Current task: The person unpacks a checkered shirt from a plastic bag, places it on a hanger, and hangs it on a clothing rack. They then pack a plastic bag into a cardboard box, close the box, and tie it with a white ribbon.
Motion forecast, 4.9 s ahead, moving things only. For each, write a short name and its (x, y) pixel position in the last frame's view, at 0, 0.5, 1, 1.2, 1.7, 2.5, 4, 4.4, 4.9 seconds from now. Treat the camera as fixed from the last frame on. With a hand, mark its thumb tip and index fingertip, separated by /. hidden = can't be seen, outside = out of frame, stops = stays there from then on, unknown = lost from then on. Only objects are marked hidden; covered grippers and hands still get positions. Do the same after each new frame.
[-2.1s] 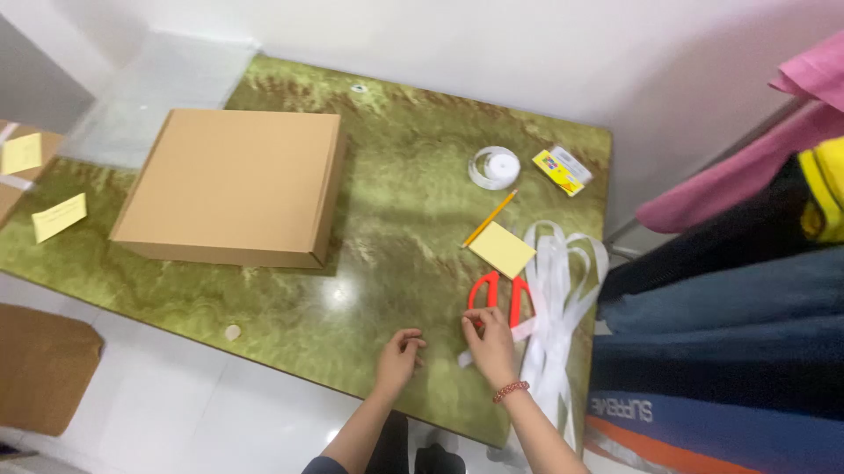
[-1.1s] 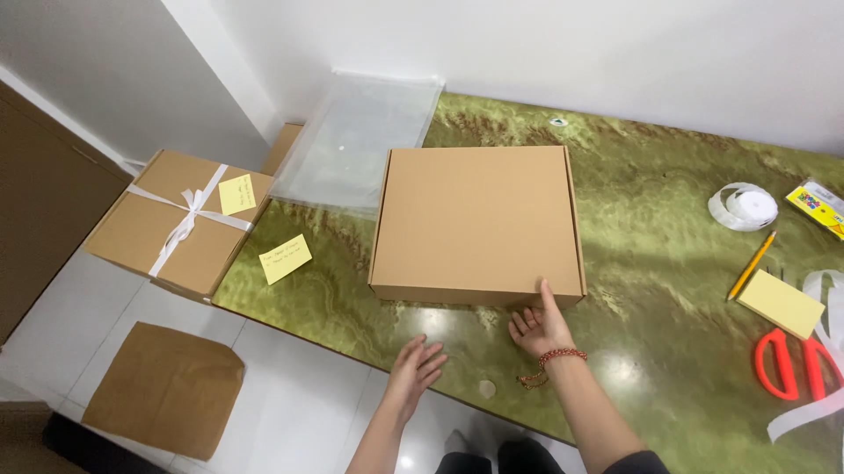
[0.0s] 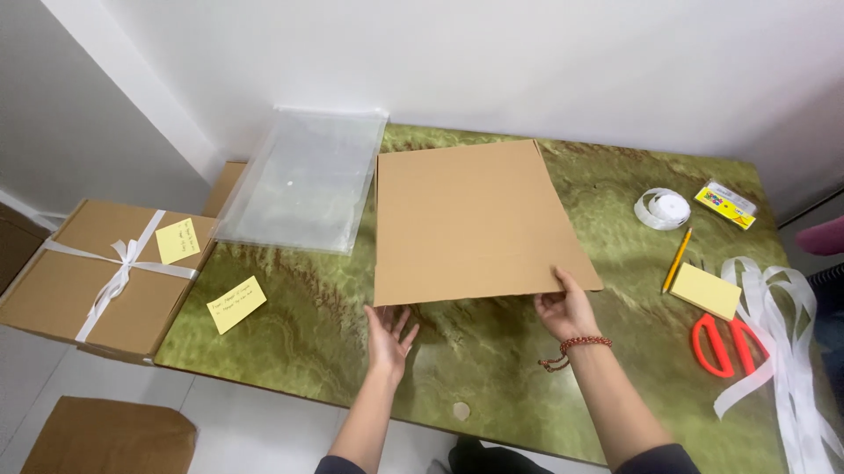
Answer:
brown cardboard box with hinged lid: (475, 230) (502, 224) (513, 209) (528, 201) (509, 210) stops
clear plastic zip bag: hidden (499, 242) (499, 242) (499, 242) (499, 242) (498, 258) (511, 264) (518, 301) (510, 329)
black-and-white checkered shirt: hidden (499, 238) (499, 238) (499, 238) (499, 238) (497, 260) (510, 229) (509, 261) (500, 293)
left hand: (360, 299)/(378, 303) (416, 287)/(375, 289) (417, 283)/(403, 259) (427, 285)/(417, 266) (452, 265)/(451, 242) (457, 250)/(443, 262) (417, 217)/(424, 186) (407, 249)/(425, 226) (392, 335)/(400, 323)
right hand: (555, 265)/(553, 276) (632, 163)/(622, 184) (600, 126)/(604, 128) (584, 123)/(585, 109) (585, 162)/(586, 151) (530, 251)/(551, 265) (654, 246)/(634, 221) (653, 307)/(633, 292) (655, 387)/(621, 365)

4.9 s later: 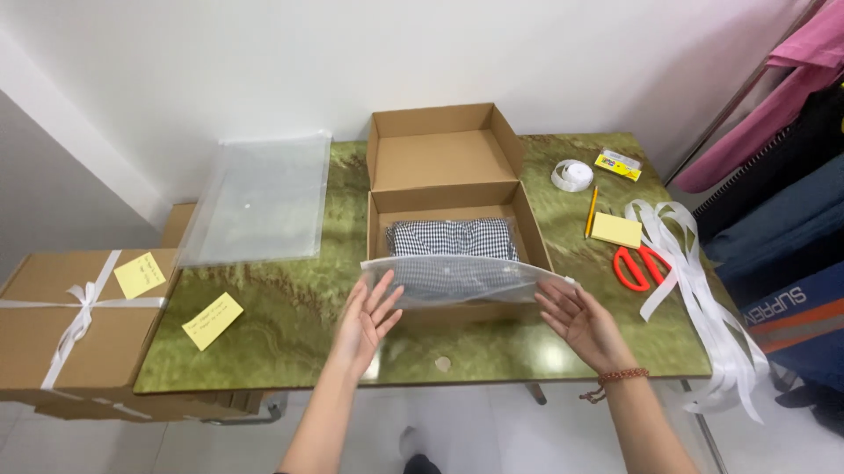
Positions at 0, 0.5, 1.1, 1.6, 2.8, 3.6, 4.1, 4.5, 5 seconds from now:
clear plastic zip bag: (462, 270) (463, 312) (456, 325) (458, 322) (461, 307) (467, 307) (467, 310) (466, 316) (507, 325)
black-and-white checkered shirt: (452, 248) (452, 248) (452, 248) (452, 248) (452, 248) (452, 248) (452, 248) (452, 248) (458, 300)
left hand: (367, 287)/(371, 278) (488, 346)/(466, 302) (552, 360)/(553, 355) (560, 357)/(549, 353) (386, 383)/(381, 384) (402, 381)/(420, 369) (396, 384)/(418, 377) (400, 363)/(411, 358) (409, 332)/(418, 322)
right hand: (576, 287)/(551, 281) (571, 364)/(558, 337) (556, 364)/(549, 358) (565, 349)/(562, 347) (575, 312)/(572, 310) (588, 325)/(582, 326) (588, 322)/(576, 326) (576, 317)/(555, 320) (659, 299)/(628, 293)

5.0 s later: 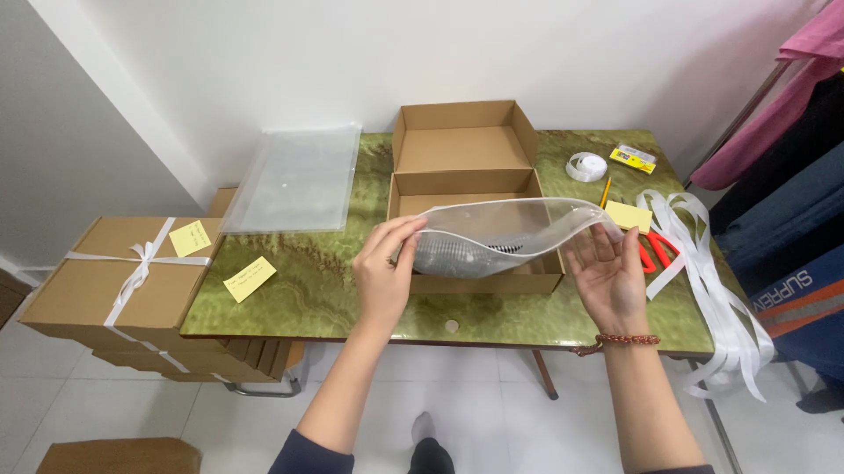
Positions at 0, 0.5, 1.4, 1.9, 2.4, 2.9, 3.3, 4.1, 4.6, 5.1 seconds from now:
clear plastic zip bag: (501, 240) (506, 278) (500, 307) (511, 314) (540, 249) (546, 206) (499, 223) (429, 215) (414, 203) (410, 222)
black-and-white checkered shirt: (468, 254) (478, 271) (474, 268) (482, 268) (472, 210) (464, 182) (434, 209) (466, 197) (529, 190) (573, 208)
left hand: (419, 233)/(426, 222) (423, 280)/(433, 267) (414, 368)/(428, 310) (407, 333)/(424, 303) (402, 234)/(393, 211) (403, 166)/(403, 169) (386, 169)/(389, 175) (324, 180)/(326, 185) (313, 184)/(313, 185) (309, 207)/(306, 206)
right hand: (637, 231)/(610, 225) (640, 268)/(651, 257) (446, 275)/(450, 260) (466, 272)/(458, 253) (500, 206)/(496, 178) (495, 183)/(480, 165) (482, 147)/(455, 173) (469, 181)/(475, 175) (534, 185)/(551, 178) (582, 206)/(596, 199)

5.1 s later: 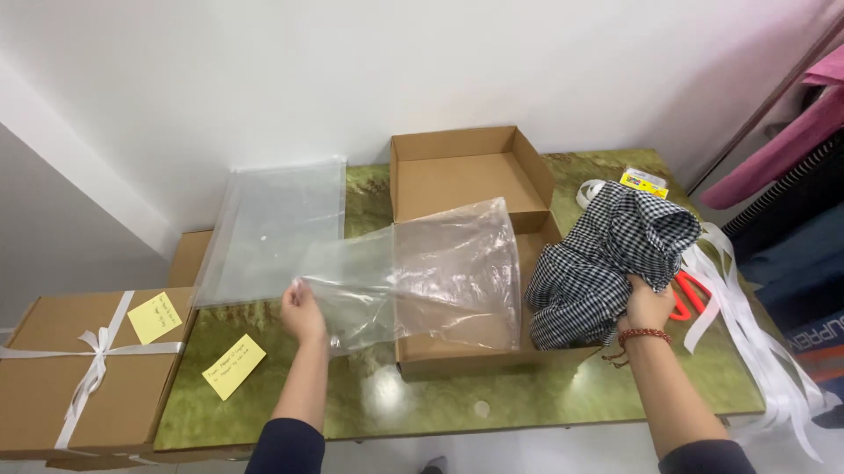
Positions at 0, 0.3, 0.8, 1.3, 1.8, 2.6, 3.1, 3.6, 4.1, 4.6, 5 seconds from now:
black-and-white checkered shirt: (609, 266) (620, 286) outside outside outside outside outside outside outside outside outside
left hand: (303, 286)/(299, 284) (355, 322)/(325, 299) (477, 426)/(488, 402) outside outside outside outside outside outside outside outside
right hand: (628, 273)/(644, 266) (647, 306)/(653, 294) outside outside outside outside outside outside outside outside outside

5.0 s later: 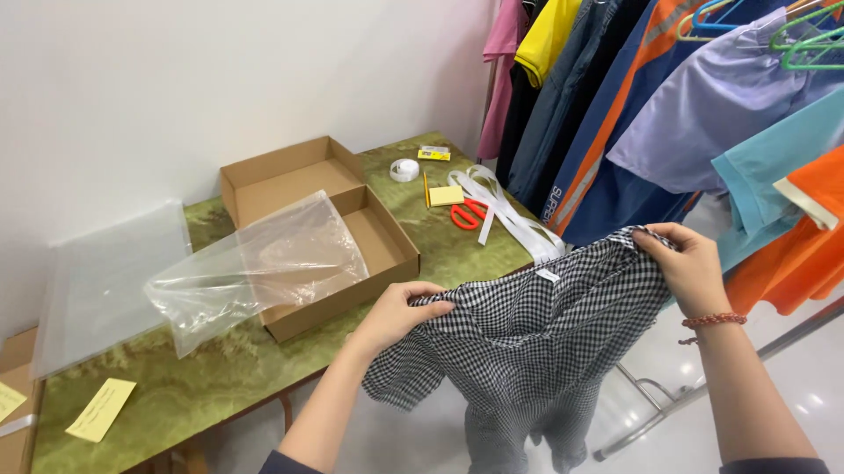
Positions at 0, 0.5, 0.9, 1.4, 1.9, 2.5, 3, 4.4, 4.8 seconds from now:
black-and-white checkered shirt: (527, 342) (591, 244) (596, 201) (616, 167) (609, 166) (603, 168) (618, 186) (449, 335) (386, 337)
green plastic hanger: (818, 47) (818, 47) (818, 47) outside outside outside outside (528, 237) (535, 220)
left hand: (452, 305)/(454, 300) (556, 191)/(557, 194) (653, 143)/(657, 146) (646, 107)/(651, 109) (631, 109)/(635, 113) (637, 117)/(642, 121) (658, 131)/(665, 135) (492, 268)/(494, 267) (425, 267)/(433, 264)
right hand: (635, 236)/(638, 233) (664, 179)/(663, 179) (806, 59)/(834, 58) (813, 37)/outside (828, 4)/(827, 31) (834, 49)/(833, 43) (720, 170)/(711, 155) (598, 235)/(577, 233) (578, 246)/(570, 245)

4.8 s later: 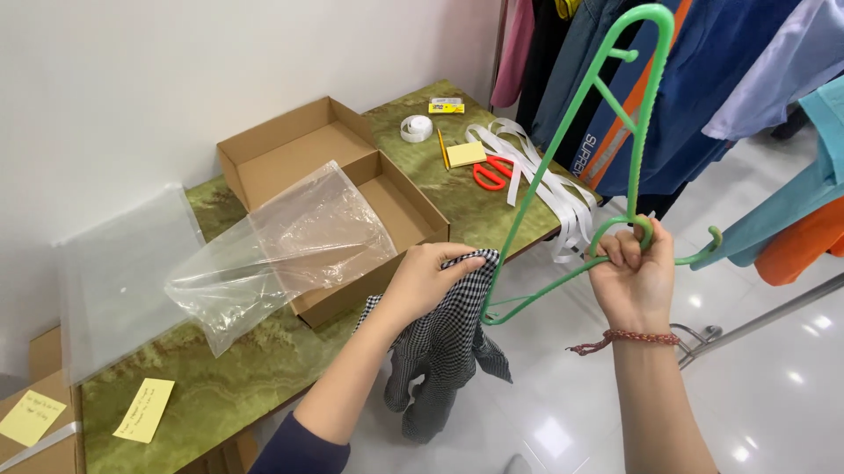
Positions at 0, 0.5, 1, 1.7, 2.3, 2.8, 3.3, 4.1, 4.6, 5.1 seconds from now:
black-and-white checkered shirt: (442, 342) (404, 345) (398, 359) (369, 360) (346, 361) (370, 351) (402, 337) (466, 338) (477, 345) (498, 346)
green plastic hanger: (600, 191) (530, 202) (496, 214) (442, 271) (411, 281) (423, 276) (426, 266) (471, 273) (479, 275) (501, 284)
left hand: (479, 260)/(485, 254) (428, 264)/(436, 257) (411, 268)/(417, 265) (369, 289)/(377, 282) (315, 301)/(319, 290) (304, 308)/(307, 298) (343, 309)/(341, 299) (392, 298)/(394, 290) (402, 297)/(405, 292) (460, 306)/(459, 295)
right hand: (652, 219)/(644, 219) (583, 222)/(577, 232) (548, 217)/(547, 235) (480, 235)/(490, 255) (446, 243)/(456, 253) (464, 232)/(468, 243) (441, 217)/(442, 237) (472, 240)/(470, 249) (483, 246)/(480, 253) (500, 266)/(498, 272)

